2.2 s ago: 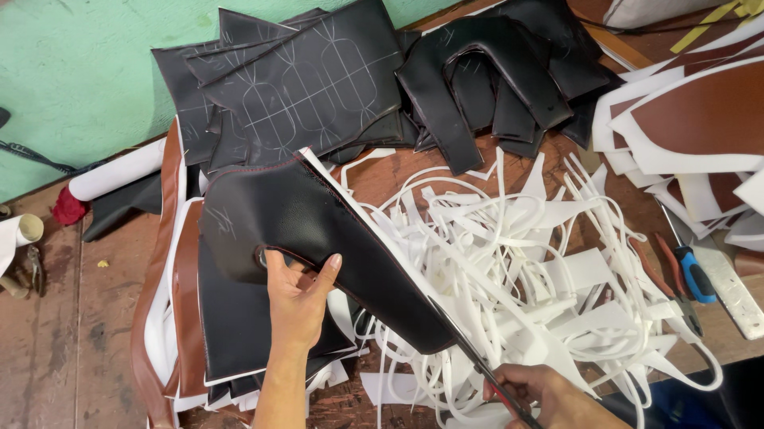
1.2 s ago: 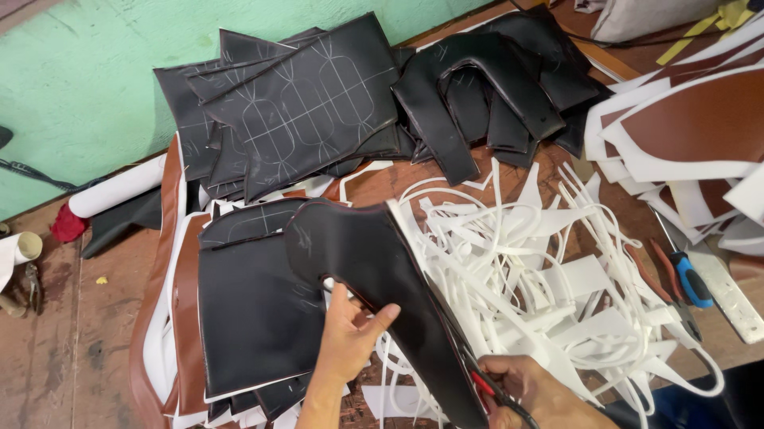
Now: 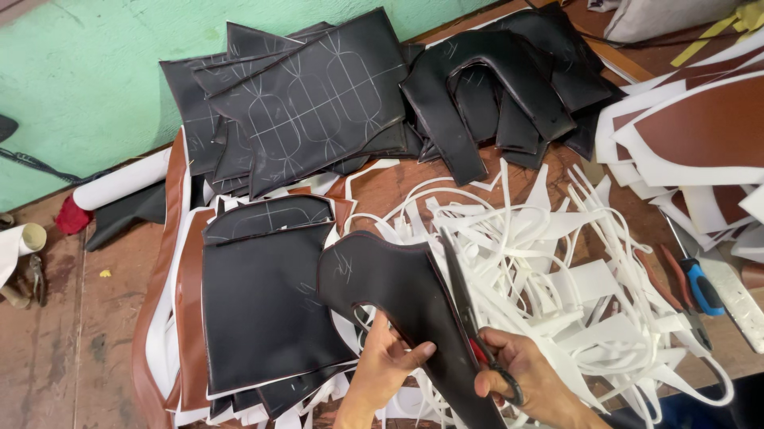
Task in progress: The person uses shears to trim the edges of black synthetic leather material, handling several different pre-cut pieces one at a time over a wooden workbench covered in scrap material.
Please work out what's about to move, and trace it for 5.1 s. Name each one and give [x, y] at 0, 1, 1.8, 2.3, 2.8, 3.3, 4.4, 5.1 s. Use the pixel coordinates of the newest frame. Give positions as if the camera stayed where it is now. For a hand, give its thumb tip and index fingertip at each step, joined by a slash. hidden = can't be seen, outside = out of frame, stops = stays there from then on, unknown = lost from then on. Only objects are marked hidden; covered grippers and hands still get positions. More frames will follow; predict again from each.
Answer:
shears with red and black handles: [470, 327] [518, 337] [463, 359] [446, 367] [446, 368] [451, 371] [441, 338] [447, 309]
U-shaped black leather piece: [403, 296] [440, 80] stops
square black foam-backed leather panel: [272, 310] [272, 310] [224, 290] [317, 302] [329, 301] [325, 301] [350, 315] [373, 326]
left hand: [432, 346]/[412, 296] [358, 298]/[359, 283] [179, 310]/[163, 298] [349, 324]/[354, 313] [373, 326]/[368, 311] [373, 326]/[367, 310] [391, 354]/[390, 334] [408, 375]/[406, 353]
right hand: [485, 380]/[468, 363] [504, 370]/[509, 361] [458, 406]/[467, 389] [449, 419]/[449, 401] [452, 417]/[445, 397] [451, 415]/[449, 402] [438, 362]/[442, 373] [442, 321]/[437, 334]

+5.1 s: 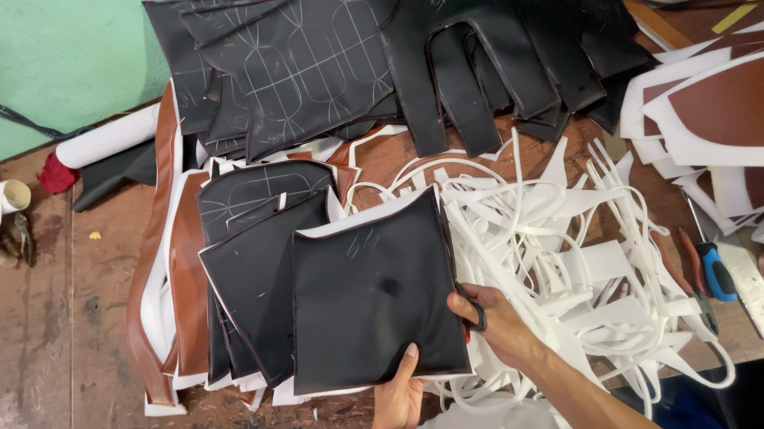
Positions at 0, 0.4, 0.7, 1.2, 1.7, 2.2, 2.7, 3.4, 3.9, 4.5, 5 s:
shears with red and black handles: [456, 284] [460, 275] [464, 276] [507, 350] [504, 382] [507, 388] [498, 387] [474, 366] [474, 294] [467, 278] [464, 253]
square black foam-backed leather panel: [376, 298] [382, 302] [389, 301] [361, 262] [274, 217] [268, 218] [264, 219] [274, 226] [309, 247] [339, 262] [372, 293]
left hand: [412, 348]/[409, 325] [413, 355]/[410, 334] [418, 358]/[409, 332] [320, 374]/[305, 329] [195, 271]/[146, 198] [192, 267]/[144, 194] [188, 285]/[135, 208] [198, 298]/[159, 237] [236, 309]/[225, 266] [277, 322]/[267, 283] [321, 338]/[320, 296]
right hand: [452, 297]/[443, 309] [451, 280]/[438, 287] [454, 282]/[438, 281] [507, 390]/[476, 348] outside/[503, 407] outside/[515, 416] outside/[501, 418] [473, 410]/[464, 373] [495, 403]/[451, 337] [465, 361]/[447, 331] [456, 328]/[439, 299]

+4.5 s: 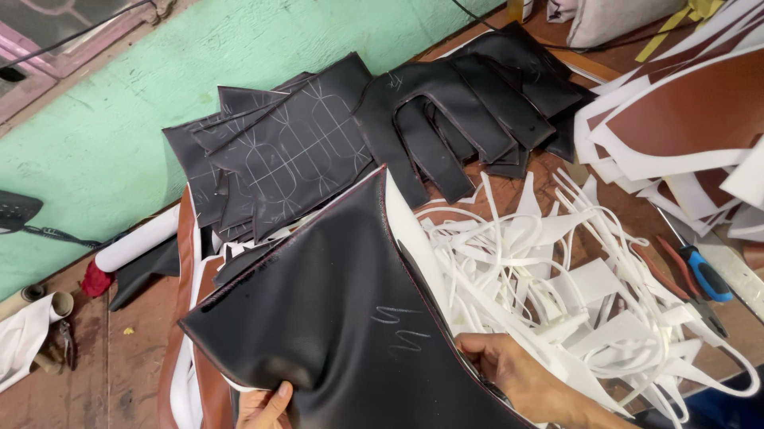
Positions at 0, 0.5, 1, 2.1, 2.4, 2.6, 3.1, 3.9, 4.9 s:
shears with red and black handles: [442, 316] [439, 294] [427, 260] [455, 323] [466, 358] [464, 353] [499, 366] [495, 348] [435, 345]
square black foam-backed leather panel: [340, 322] [375, 348] [409, 355] [338, 280] [285, 256] [290, 211] [387, 228] [368, 191] [194, 218]
left hand: [286, 388]/[275, 351] [330, 400]/[326, 358] [351, 408]/[352, 363] [325, 385]/[327, 278] [253, 314]/[269, 261] [252, 254]/[297, 255] [340, 265]/[356, 239] [366, 220]/[364, 216] [268, 286]/[257, 258]
right hand: [447, 394]/[433, 370] [440, 365]/[425, 340] [447, 337]/[443, 322] [440, 366]/[445, 348] [464, 395]/[466, 373] [469, 402]/[469, 383] [500, 413]/[505, 401] [496, 396]/[501, 384] [446, 409]/[428, 367]

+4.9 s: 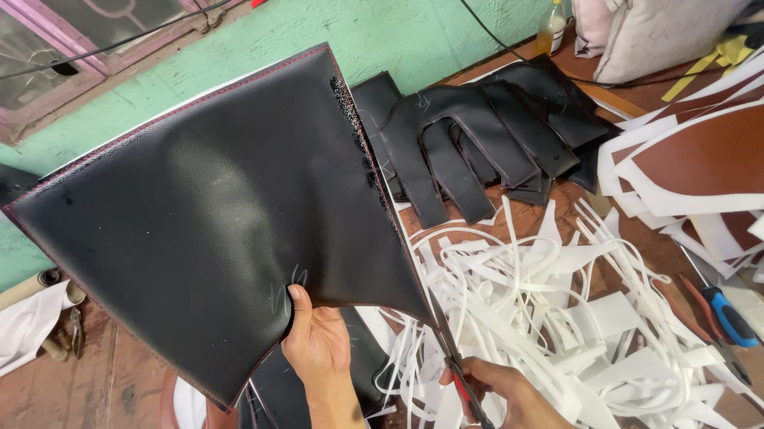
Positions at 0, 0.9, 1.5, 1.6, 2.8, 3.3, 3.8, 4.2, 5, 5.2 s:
shears with red and black handles: [452, 362] [452, 359] [454, 346] [455, 347] [486, 394] [487, 406] [485, 412] [486, 415] [471, 424] [469, 426]
square black foam-backed leather panel: [233, 214] [239, 231] [288, 255] [291, 259] [280, 282] [284, 294] [276, 293] [270, 292] [280, 290] [282, 292]
left hand: [295, 287]/[286, 259] [301, 305]/[290, 280] [326, 323]/[323, 297] [326, 325]/[324, 299] [242, 339]/[229, 309] [242, 344]/[234, 316] [234, 348]/[229, 323] [229, 347]/[223, 321] [238, 335]/[231, 306] [242, 335]/[236, 307]
right hand: [461, 428]/[443, 384] [451, 413]/[443, 384] [434, 405]/[439, 360] [435, 404]/[436, 360] outside/[482, 424] outside/[503, 405] outside/[506, 418] outside/[506, 419] outside outside

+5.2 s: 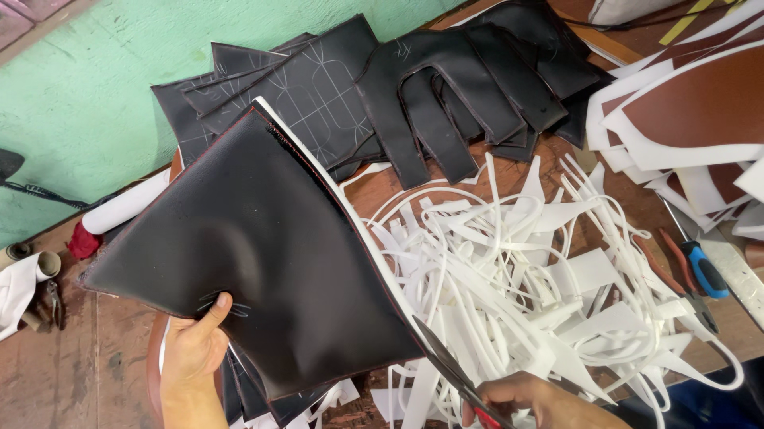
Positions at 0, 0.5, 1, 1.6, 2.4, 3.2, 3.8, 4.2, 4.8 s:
shears with red and black handles: [457, 379] [460, 366] [464, 359] [472, 344] [472, 320] [510, 279] [532, 330] [496, 322] [487, 348]
square black foam-backed leather panel: [263, 255] [268, 259] [309, 276] [351, 300] [387, 316] [379, 227] [424, 70] stops
square black foam-backed leather panel: hidden hidden hidden hidden [274, 321] [274, 321] [274, 321] [280, 332] [192, 332]
left hand: [223, 300]/[215, 272] [232, 303]/[221, 275] [262, 309]/[257, 284] [301, 320]/[300, 298] [336, 338]/[336, 315] [339, 240]/[335, 218] [328, 274]/[300, 260] [260, 333]/[192, 329] [192, 300]/[187, 292]
right hand: outside/[487, 389] outside/[470, 410] [482, 414]/[468, 375] [477, 404]/[470, 369] [475, 375]/[466, 349] [502, 314]/[498, 312] [523, 363]/[525, 353] [493, 362]/[495, 346] [482, 392]/[487, 373]

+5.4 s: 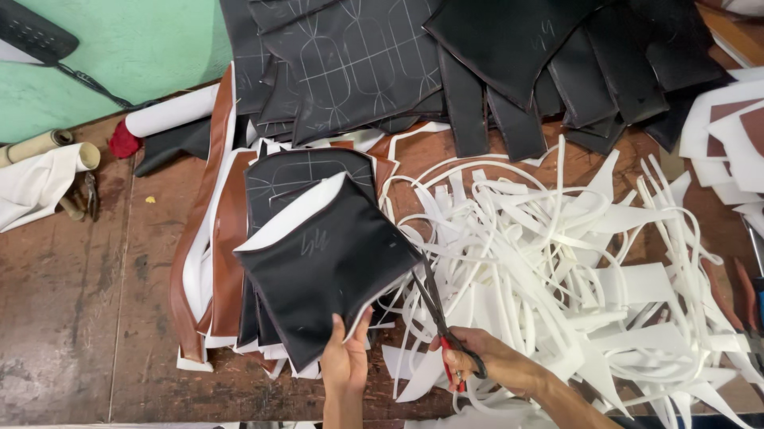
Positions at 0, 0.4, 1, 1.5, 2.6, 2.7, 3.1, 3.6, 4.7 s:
shears with red and black handles: [441, 327] [459, 334] [474, 334] [476, 330] [498, 314] [500, 311] [509, 292] [511, 285] [517, 300]
square black foam-backed leather panel: [325, 268] [340, 252] [325, 225] [316, 216] [357, 226] [362, 227] [375, 241] [379, 248] [365, 253]
left hand: [334, 314]/[345, 299] [349, 321]/[350, 302] [344, 303]/[348, 283] [343, 304]/[339, 280] [361, 318]/[366, 288] [362, 318]/[369, 290] [369, 324]/[367, 296] [371, 328]/[370, 301] [339, 309]/[341, 283]
right hand: [443, 353]/[433, 354] [467, 371]/[452, 364] [482, 400]/[462, 361] [475, 399]/[470, 364] [503, 377]/[476, 334] [505, 377]/[479, 334] [512, 360]/[485, 313] [510, 352]/[486, 303] [501, 353]/[498, 316]

